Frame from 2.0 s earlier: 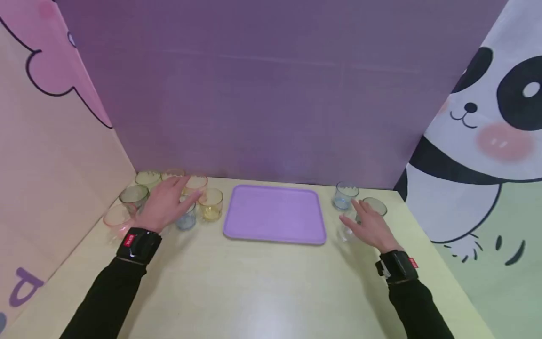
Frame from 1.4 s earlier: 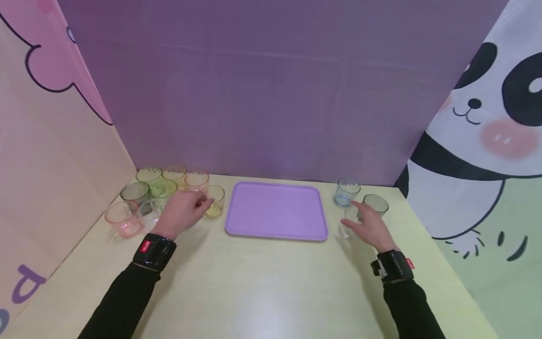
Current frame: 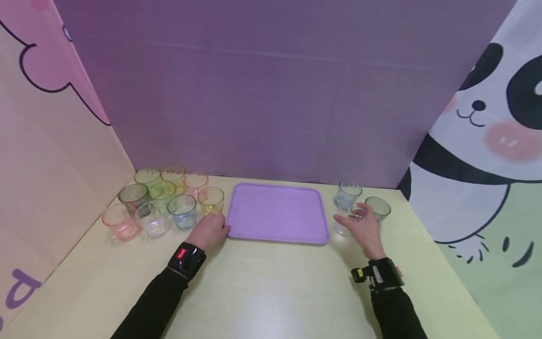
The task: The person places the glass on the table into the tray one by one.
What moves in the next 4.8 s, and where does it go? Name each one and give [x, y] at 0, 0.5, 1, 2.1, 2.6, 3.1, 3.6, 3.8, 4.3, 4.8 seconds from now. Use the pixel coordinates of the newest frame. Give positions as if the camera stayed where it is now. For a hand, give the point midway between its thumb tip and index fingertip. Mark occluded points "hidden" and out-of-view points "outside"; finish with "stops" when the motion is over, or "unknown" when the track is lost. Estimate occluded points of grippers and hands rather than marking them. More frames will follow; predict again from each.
clear glass cup: [348, 218] [336, 207] [327, 197] [315, 190] stops
right hand: [348, 209] [335, 198] [326, 188] [316, 179] [314, 181] stops

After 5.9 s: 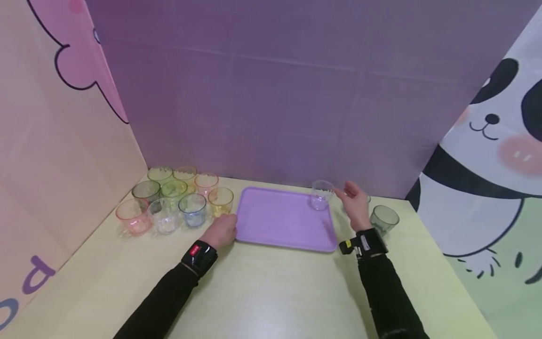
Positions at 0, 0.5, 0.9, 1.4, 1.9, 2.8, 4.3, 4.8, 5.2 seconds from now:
dark gray glass cup: [384, 219] [384, 219] [384, 219] [384, 219] [380, 220] [372, 215] [329, 209] [325, 211] [324, 212]
right hand: [342, 186] [353, 194] [370, 195] [386, 202] [387, 214] [378, 204] [328, 203] [324, 207] [323, 208]

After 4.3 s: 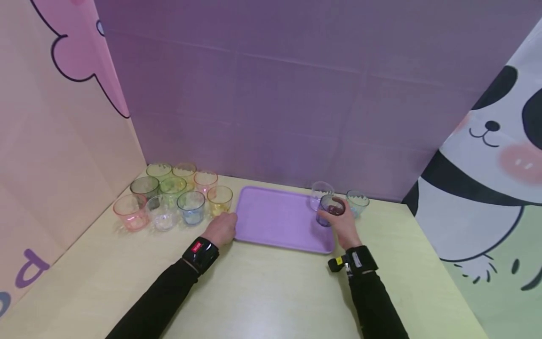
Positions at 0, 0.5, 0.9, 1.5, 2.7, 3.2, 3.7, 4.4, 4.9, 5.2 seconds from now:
right hand: [327, 204] [324, 208] [322, 209] [323, 208] [324, 208] [324, 209] [328, 207] [354, 199] [368, 201] [365, 200]

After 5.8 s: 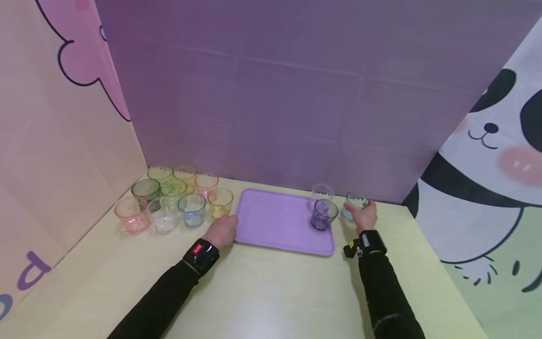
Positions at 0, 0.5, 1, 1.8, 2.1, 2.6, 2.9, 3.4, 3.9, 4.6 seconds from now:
blue glass cup: [354, 206] [355, 206] [356, 209] [348, 216] [343, 216] [334, 225] [332, 231] [329, 234] stops
right hand: [359, 201] [360, 198] [362, 200] [350, 205] [344, 209] [333, 218] [330, 224] [328, 230] [326, 233] [331, 230]

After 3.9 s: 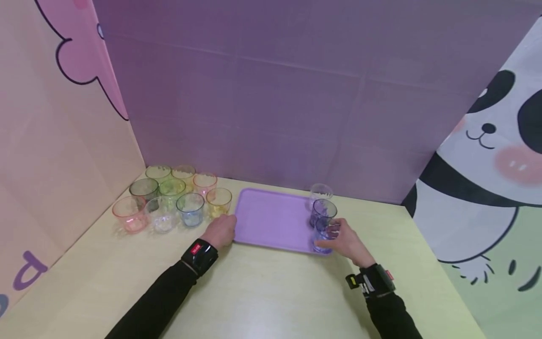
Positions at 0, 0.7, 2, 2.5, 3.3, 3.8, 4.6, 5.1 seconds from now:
yellow glass cup: [219, 202] [219, 202] [219, 202] [219, 202] [219, 202] [219, 202] [222, 202] [230, 195]
left hand: [234, 230] [234, 229] [234, 230] [234, 230] [226, 202] [223, 200] [222, 203] [231, 193]
right hand: [324, 233] [330, 229] [337, 233] [334, 236] stops

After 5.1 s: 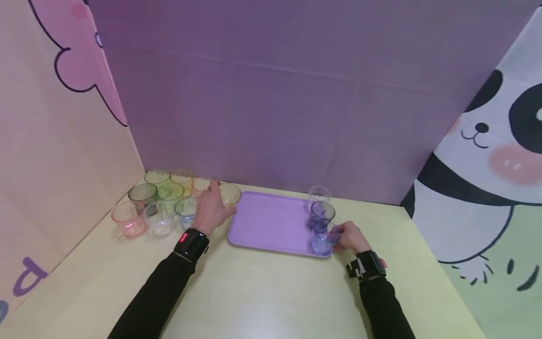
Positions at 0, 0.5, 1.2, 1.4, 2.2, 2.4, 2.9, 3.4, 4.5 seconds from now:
yellow glass cup: [228, 199] [246, 198] [276, 194] [283, 196] [291, 200] [292, 200] [296, 198] stops
left hand: [229, 196] [247, 194] [278, 190] [285, 192] [292, 195] [292, 194] [296, 194] stops

